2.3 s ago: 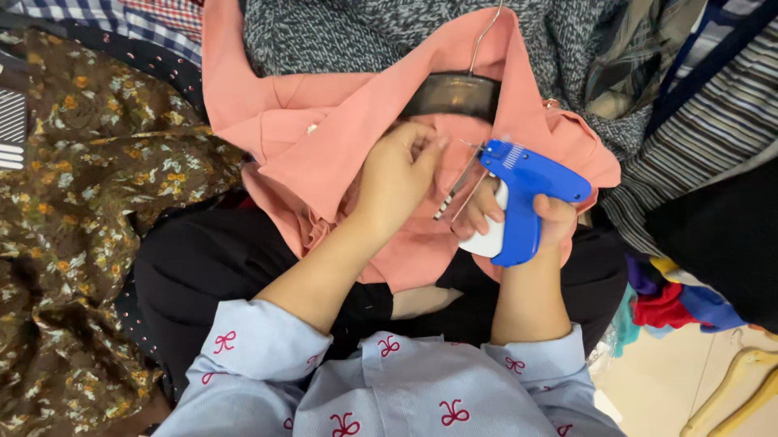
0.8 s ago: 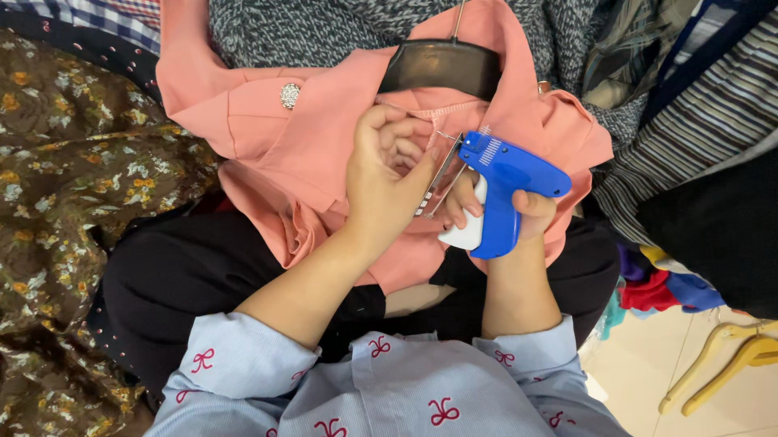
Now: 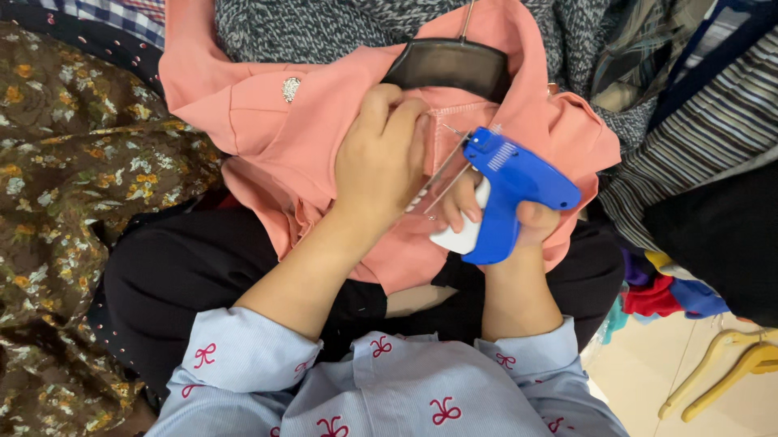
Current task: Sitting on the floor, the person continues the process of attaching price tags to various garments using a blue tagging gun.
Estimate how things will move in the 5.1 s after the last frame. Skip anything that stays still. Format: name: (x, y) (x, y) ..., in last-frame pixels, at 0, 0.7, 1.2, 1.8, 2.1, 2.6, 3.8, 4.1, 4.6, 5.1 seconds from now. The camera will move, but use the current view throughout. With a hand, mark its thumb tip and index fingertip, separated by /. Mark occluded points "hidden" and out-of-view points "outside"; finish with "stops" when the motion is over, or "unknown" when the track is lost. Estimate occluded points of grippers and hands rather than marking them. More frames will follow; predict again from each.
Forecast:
blue tagging gun: (511, 182) (505, 178) (506, 177) (503, 177) (491, 179) (488, 179) (471, 181) (470, 180) (461, 180) (460, 180)
striped price tag: (428, 185) (433, 179) (433, 178) (431, 176) (426, 178) (425, 179) (419, 177) (419, 177) (419, 155) (421, 153)
left hand: (423, 124)/(422, 113) (429, 128)/(433, 116) (431, 131)/(428, 125) (419, 126)/(414, 109) (418, 126)/(421, 126) (419, 127)/(418, 128) (417, 124)/(412, 124) (416, 124)/(410, 124) (419, 123)/(416, 123) (426, 125)/(423, 122)
right hand: (527, 219)/(469, 155) (517, 212)/(467, 150) (525, 209)/(470, 153) (513, 211)/(465, 153) (487, 215)/(449, 161) (480, 218)/(441, 168) (444, 216)/(424, 169) (439, 218)/(421, 168) (423, 221)/(404, 182) (432, 227)/(424, 134)

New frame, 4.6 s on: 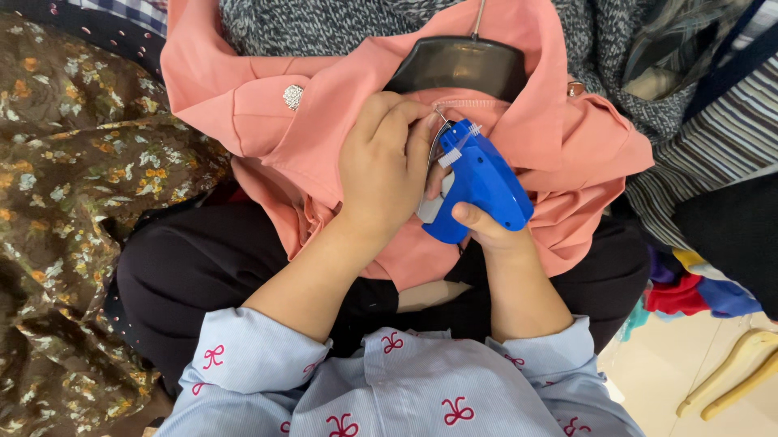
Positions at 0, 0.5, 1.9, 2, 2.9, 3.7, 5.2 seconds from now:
blue tagging gun: (478, 178) (477, 180) (467, 194) (464, 185) (484, 169) (506, 193) outside
pink blouse on a hanger: (331, 158) (332, 159) (332, 163) (331, 162) (334, 157) (327, 155) (432, 182)
striped price tag: (433, 152) (435, 150) (431, 156) (432, 153) (436, 152) (423, 101) outside
left hand: (433, 117)/(430, 117) (441, 120)/(438, 117) (434, 131)/(440, 127) (432, 129)/(440, 123) (427, 149)/(443, 131) (436, 111)/(417, 115) (354, 211)/(335, 200)
right hand: (436, 222)/(417, 180) (445, 229)/(439, 129) (485, 171)/(445, 125) (473, 182)/(448, 144) (472, 170)/(447, 181) (474, 179)/(462, 168) (620, 359)/(695, 350)

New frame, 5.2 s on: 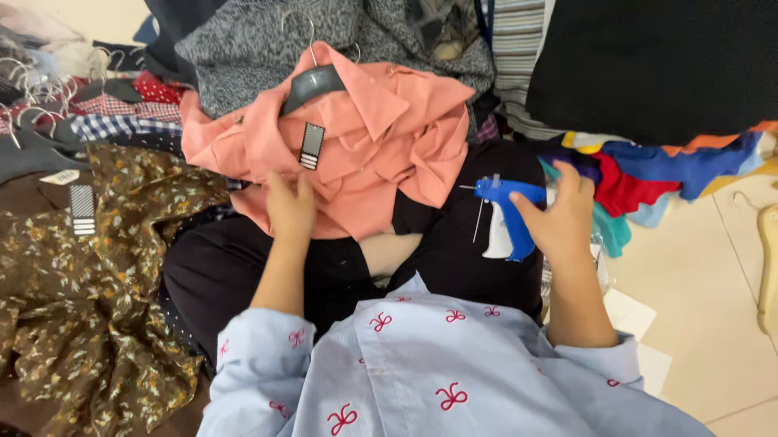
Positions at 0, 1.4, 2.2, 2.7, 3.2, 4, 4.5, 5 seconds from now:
blue tagging gun: (511, 210) (469, 177) stops
pink blouse on a hanger: (346, 152) (326, 96) (308, 102) (332, 126) (334, 150) (335, 156) (299, 122) (320, 112)
left hand: (304, 185)/(290, 183) (305, 179)/(303, 165) (247, 187)/(263, 183) (347, 262)/(343, 243) (278, 264)/(277, 235) (299, 259)/(301, 237) (227, 240)/(190, 219) (334, 231)/(319, 208)
right hand: (515, 202)/(558, 168) outside (404, 135)/(407, 125) (405, 205)/(399, 221) (388, 237)/(378, 213) (399, 181)/(413, 178) (409, 125)/(408, 141) (363, 230)/(365, 234)

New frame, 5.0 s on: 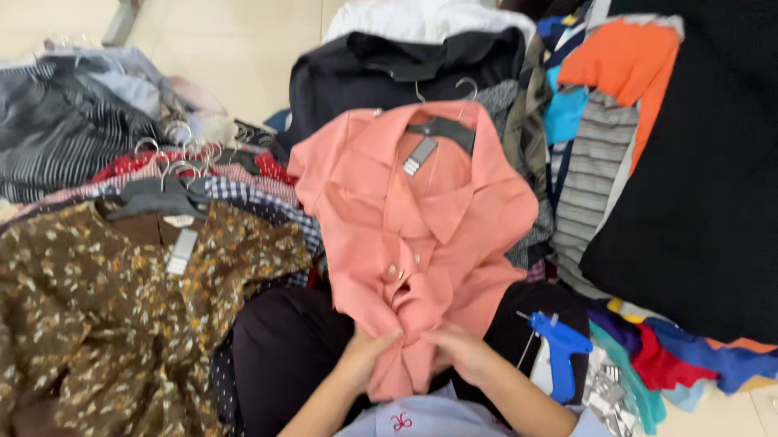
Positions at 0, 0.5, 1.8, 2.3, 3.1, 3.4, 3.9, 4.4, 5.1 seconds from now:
pink blouse on a hanger: (411, 231) (407, 234) (51, 334) (127, 328) (161, 307) (98, 343) (148, 280) (219, 285) (219, 285)
grey knit sweater on a hanger: (498, 109) (498, 109) (498, 109) (498, 109) (498, 109) (498, 109) (498, 109) (405, 211) (406, 257)
left hand: (398, 337)/(382, 308) (411, 346)/(413, 329) outside outside (251, 319)/(221, 300) (267, 308)/(260, 291) (224, 284)/(200, 275) (398, 274)/(365, 271) (402, 321)/(380, 316)
right hand: (422, 342)/(420, 345) (495, 200)/(515, 177) (235, 146)/(232, 138) (273, 194)/(282, 191) (331, 265)/(338, 268) (216, 287)/(208, 288) (385, 293)/(383, 287) (556, 315)/(564, 303) (537, 326)/(555, 318)

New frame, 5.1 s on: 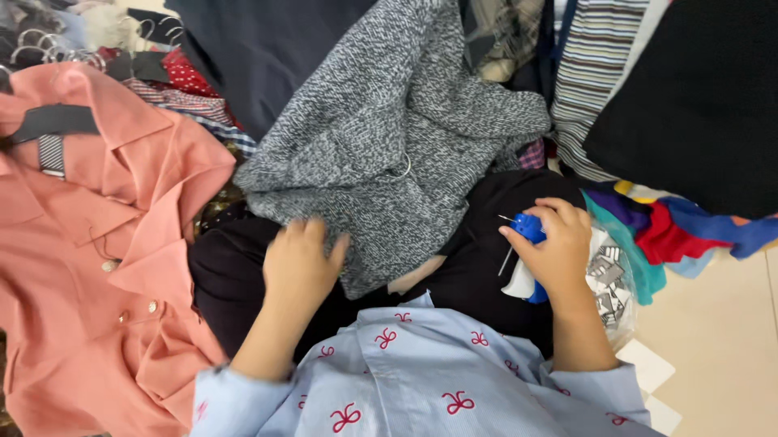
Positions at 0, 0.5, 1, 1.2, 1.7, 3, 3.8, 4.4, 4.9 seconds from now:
blue tagging gun: (526, 246) (525, 242) (523, 243) (525, 241) (522, 242) (549, 264) (549, 264) (549, 264) (543, 259)
grey knit sweater on a hanger: (383, 152) (391, 149) (404, 157) (391, 153) (392, 153) (384, 141) (408, 145) (385, 145) (385, 145)
striped price tag: hidden hidden hidden hidden hidden hidden hidden (456, 282) (361, 206)
left hand: (347, 250)/(321, 248) (332, 165)/(328, 124) (393, 203)/(384, 150) (348, 152)/(318, 107) (352, 162)/(346, 141) (371, 199)/(390, 178) (414, 200)/(403, 187) (451, 303)/(459, 286) (365, 213)/(373, 208)
right hand: (506, 231)/(528, 220) (505, 232)/(527, 219) (505, 234)/(526, 220) (505, 232)/(527, 219) (503, 229)/(523, 218) (582, 254)/(627, 220) (582, 310)/(604, 307) (438, 297)/(464, 275) (515, 281)/(554, 285)

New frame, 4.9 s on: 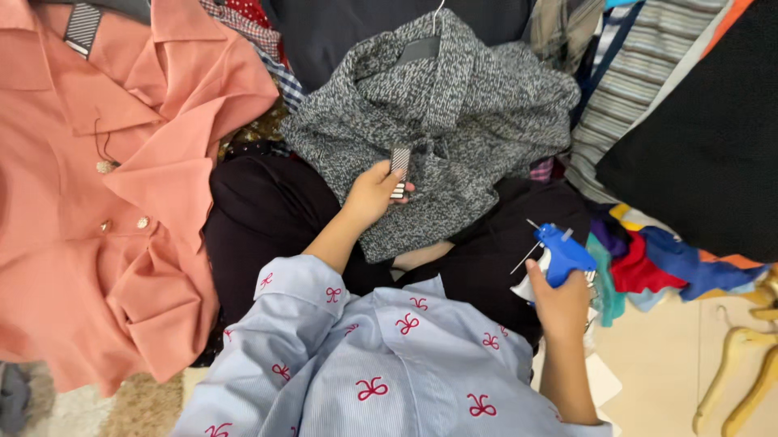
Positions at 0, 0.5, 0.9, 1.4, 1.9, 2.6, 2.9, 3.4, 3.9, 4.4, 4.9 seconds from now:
blue tagging gun: (557, 256) (462, 194) (453, 186) (447, 159) (453, 145) (443, 134) (440, 137) (442, 141) (438, 141) (437, 147) (428, 153)
striped price tag: (399, 172) (406, 184) (409, 182) (404, 144) (409, 140) (393, 134) stops
left hand: (402, 179)/(408, 178) (407, 189)/(414, 182) (411, 191)/(420, 182) (402, 147)/(411, 148) (331, 88)/(321, 91) (393, 118)/(391, 108) (393, 118)/(387, 112) (392, 116)/(385, 110) (393, 121)/(386, 109) (388, 123)/(388, 110) (386, 126)/(387, 111)
right hand: (531, 269)/(562, 281) (437, 213)/(469, 216) (433, 204)/(462, 201) (456, 160)/(417, 143) (462, 149)/(424, 136) (462, 138)/(405, 119) (459, 143)/(402, 125) (459, 148)/(404, 134) (447, 154)/(406, 131) (443, 163)/(405, 140) (425, 159)/(419, 144)

